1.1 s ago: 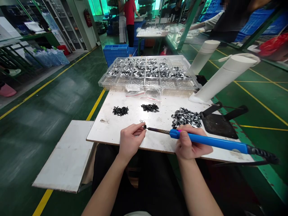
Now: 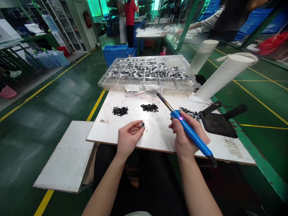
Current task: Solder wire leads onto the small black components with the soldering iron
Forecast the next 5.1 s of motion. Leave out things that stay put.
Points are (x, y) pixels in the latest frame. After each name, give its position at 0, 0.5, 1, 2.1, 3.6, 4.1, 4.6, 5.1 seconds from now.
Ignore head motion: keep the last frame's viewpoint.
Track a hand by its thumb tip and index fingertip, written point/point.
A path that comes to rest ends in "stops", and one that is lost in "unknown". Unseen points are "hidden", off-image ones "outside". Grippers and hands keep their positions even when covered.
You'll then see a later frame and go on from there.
blue soldering iron: (187, 128) (184, 126) (177, 115) (166, 112) (173, 123) (171, 128) (168, 127) (168, 126)
small black and silver component: (143, 125) (143, 126) (144, 129) (144, 129) (144, 128) (144, 128) (146, 129) (147, 130)
left hand: (146, 129)/(144, 122) (146, 130)/(146, 124) (146, 130)/(146, 127) (146, 130)/(146, 128) (148, 130)/(143, 127) (148, 130)/(146, 125) (148, 130)/(145, 122) (148, 131)/(148, 127)
right hand: (174, 120)/(180, 112) (174, 116)/(174, 110) (166, 115)/(162, 110) (167, 119)/(162, 119) (153, 127)/(164, 125) (154, 129)/(163, 129) (151, 130)/(160, 130) (151, 130)/(158, 129)

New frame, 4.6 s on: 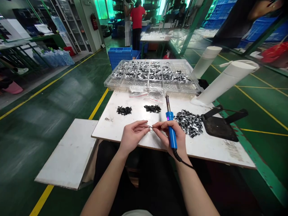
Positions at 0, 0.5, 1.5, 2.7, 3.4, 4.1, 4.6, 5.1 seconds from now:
blue soldering iron: (171, 127) (171, 126) (169, 127) (167, 128) (166, 132) (170, 129) stops
left hand: (151, 129)/(149, 122) (152, 130)/(152, 127) (151, 131)/(153, 128) (150, 131)/(151, 129) (149, 129)/(148, 128) (150, 130)/(152, 127) (152, 131)/(150, 129) (152, 131)/(149, 129)
right hand: (155, 129)/(163, 130) (154, 129)/(161, 129) (152, 131)/(159, 129) (151, 132)/(156, 130) (152, 135)/(156, 135) (152, 134)/(159, 132) stops

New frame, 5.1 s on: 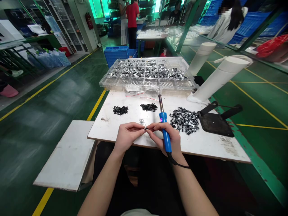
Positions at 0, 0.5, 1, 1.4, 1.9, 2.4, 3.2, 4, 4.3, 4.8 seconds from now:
blue soldering iron: (166, 128) (165, 128) (164, 128) (201, 130) (198, 120) (209, 127) (197, 128) stops
right hand: (149, 132)/(154, 131) (149, 130)/(153, 130) (149, 130)/(153, 128) (199, 126)/(189, 117) (182, 113)/(188, 109) (208, 121)/(190, 123) (186, 121)/(178, 124) (189, 122)/(179, 124) (185, 122)/(178, 124) (184, 122)/(178, 125)

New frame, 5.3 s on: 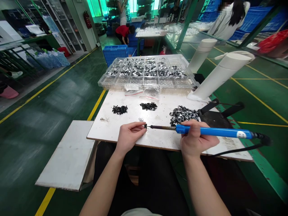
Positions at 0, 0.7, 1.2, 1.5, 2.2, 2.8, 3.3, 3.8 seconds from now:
blue soldering iron: (202, 131) (198, 131) (198, 131) (198, 131) (198, 131) (218, 130) (232, 144) (237, 141)
small black and silver component: (145, 125) (146, 126) (146, 126) (146, 126) (145, 126) (145, 126) (176, 125) hidden
left hand: (148, 130)/(146, 123) (148, 130)/(147, 124) (148, 130)/(146, 124) (148, 130)/(146, 123) (148, 130)/(146, 124) (148, 129)/(146, 123) (172, 127)/(179, 124) (191, 137)/(178, 106)
right hand: (191, 122)/(182, 124) (185, 122)/(178, 126) (185, 123)/(178, 125) (185, 123)/(178, 125) (183, 122)/(177, 125) (212, 124)/(213, 118) (220, 134)/(224, 126) (228, 136)/(233, 127)

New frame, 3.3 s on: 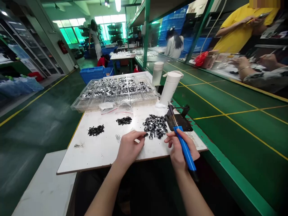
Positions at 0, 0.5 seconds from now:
blue soldering iron: (182, 142) (187, 138)
left hand: (143, 137)/(148, 133) (162, 142)/(147, 116)
right hand: (174, 136)/(175, 128) (180, 135)/(182, 127)

